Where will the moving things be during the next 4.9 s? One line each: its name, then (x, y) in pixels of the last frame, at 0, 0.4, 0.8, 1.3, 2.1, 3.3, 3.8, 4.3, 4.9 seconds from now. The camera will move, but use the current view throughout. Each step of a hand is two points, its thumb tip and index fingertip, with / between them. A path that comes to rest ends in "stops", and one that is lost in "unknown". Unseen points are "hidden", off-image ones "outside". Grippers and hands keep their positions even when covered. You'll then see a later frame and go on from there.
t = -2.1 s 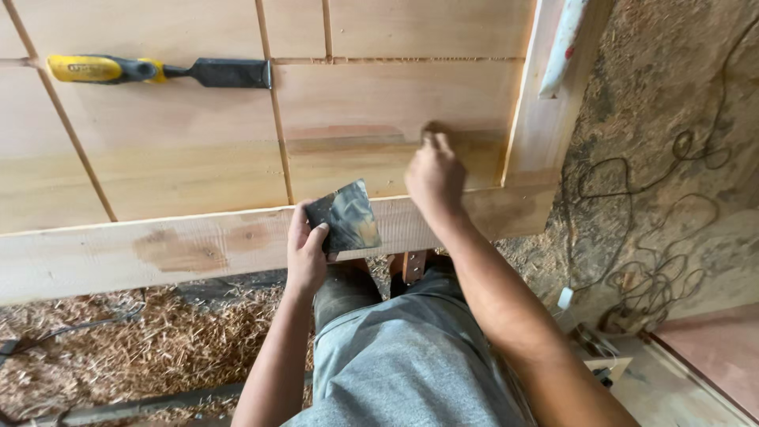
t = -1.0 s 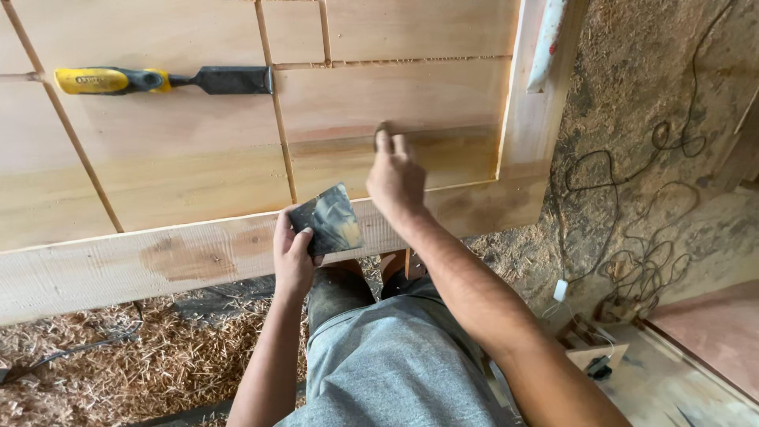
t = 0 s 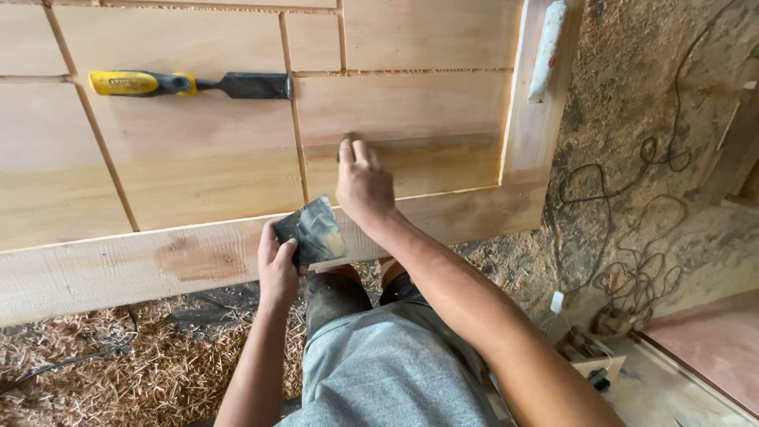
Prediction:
wide metal putty scraper: (311, 234) (311, 232) (304, 238) (346, 240) (400, 284) (252, 228) (243, 223) (270, 237) (325, 224)
smaller dark metal putty scraper: (346, 147) (335, 171) (310, 176) (395, 237) (452, 313) (346, 147) (337, 143) (351, 144) (364, 261)
left hand: (293, 238)/(292, 221) (294, 237)/(292, 216) (287, 246)/(284, 227) (336, 252)/(323, 234) (384, 303)/(376, 282) (243, 242)/(229, 223) (232, 237)/(220, 217) (260, 251)/(246, 234) (311, 236)/(303, 219)
right hand: (353, 159)/(350, 137) (344, 175)/(329, 156) (327, 168)/(312, 156) (400, 252)/(386, 233) (447, 316)/(440, 303) (360, 160)/(342, 145) (350, 158)/(335, 146) (362, 154)/(347, 143) (363, 264)/(352, 247)

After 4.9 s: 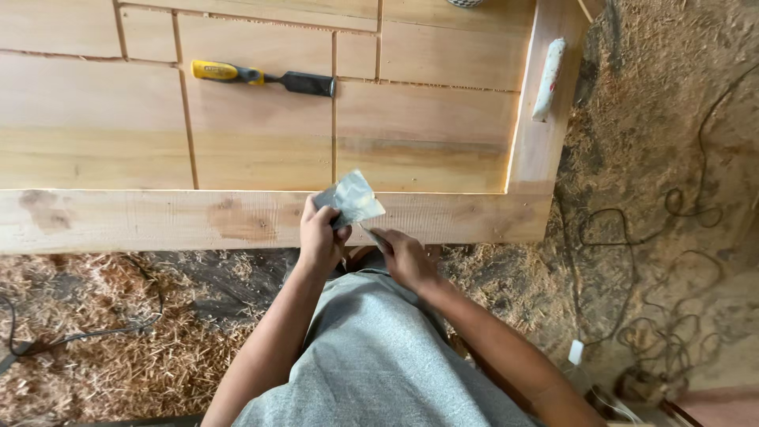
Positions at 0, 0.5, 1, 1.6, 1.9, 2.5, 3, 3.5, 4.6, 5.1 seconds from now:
wide metal putty scraper: (349, 200) (318, 227) (212, 269) (278, 244) (270, 231) (252, 220) (249, 219) (248, 215) (241, 218) (232, 216)
smaller dark metal putty scraper: (377, 240) (347, 254) (340, 162) (321, 130) (311, 142) (299, 136) (315, 161) (283, 136) (317, 126) (313, 133)
left hand: (335, 208)/(331, 194) (307, 232)/(301, 207) (202, 283)/(187, 267) (269, 255)/(259, 240) (260, 241)/(252, 222) (241, 231)/(235, 212) (237, 227)/(234, 208) (235, 223)/(234, 207) (229, 224)/(226, 209) (220, 224)/(217, 207)
right hand: (377, 241)/(369, 226) (376, 246)/(340, 252) (339, 160)/(333, 152) (330, 141)/(328, 139) (322, 152)/(313, 138) (305, 148)/(295, 136) (324, 158)/(312, 147) (292, 145)/(292, 136) (307, 142)/(313, 134) (324, 146)/(317, 135)

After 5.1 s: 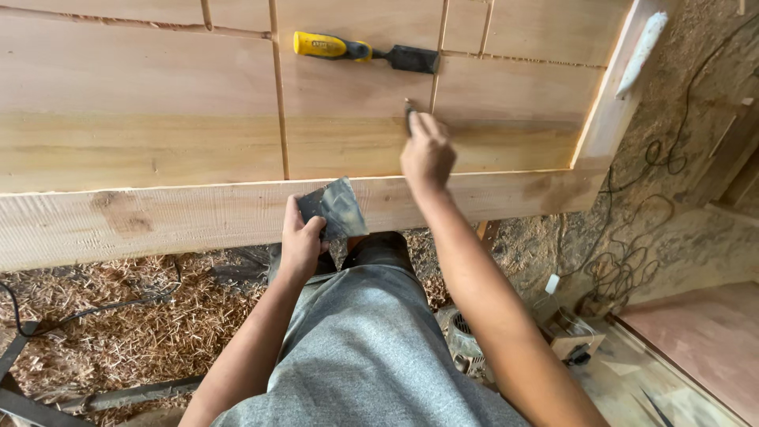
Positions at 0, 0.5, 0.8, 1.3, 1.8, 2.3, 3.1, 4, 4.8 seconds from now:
wide metal putty scraper: (332, 211) (315, 203) (295, 191) (335, 207) (332, 215) (291, 169) (232, 124) (254, 120) (250, 114)
smaller dark metal putty scraper: (409, 116) (348, 162) (333, 186) (388, 230) (424, 202) (355, 26) outside outside outside
left hand: (322, 220)/(314, 202) (305, 214)/(296, 199) (287, 203)/(277, 190) (324, 212)/(314, 190) (325, 223)/(311, 210) (282, 178)/(268, 161) (224, 140)/(210, 122) (245, 136)/(232, 119) (241, 129)/(227, 112)
right hand: (422, 131)/(413, 119) (350, 161)/(345, 149) (340, 199)/(341, 183) (400, 225)/(376, 224) (426, 199)/(420, 185) (370, 35)/(353, 17) outside outside outside

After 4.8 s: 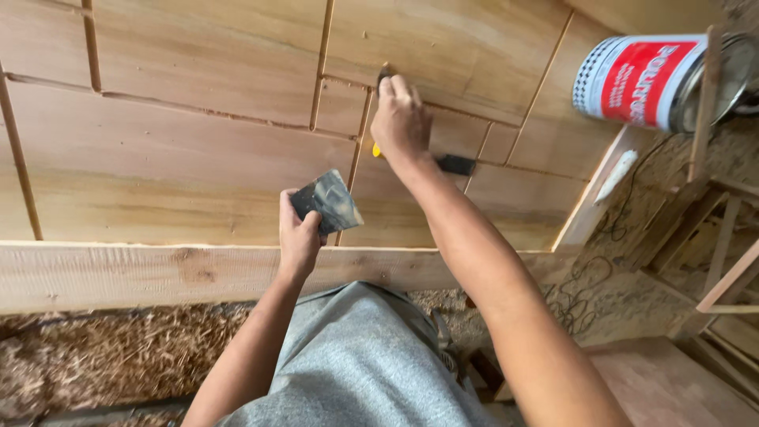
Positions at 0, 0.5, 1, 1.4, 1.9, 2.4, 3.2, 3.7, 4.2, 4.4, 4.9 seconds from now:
wide metal putty scraper: (326, 204) (327, 188) (475, 339) (520, 380) outside outside outside outside outside outside outside
smaller dark metal putty scraper: (385, 79) (380, 215) (519, 287) (533, 347) outside outside outside outside outside outside outside
left hand: (317, 215)/(307, 199) (310, 205)/(300, 186) (450, 333)/(469, 315) (500, 383)/(524, 358) outside outside outside outside outside outside outside
right hand: (389, 102)/(385, 91) (384, 228)/(380, 205) (549, 278)/(518, 259) (550, 342)/(531, 323) outside outside outside outside outside outside outside

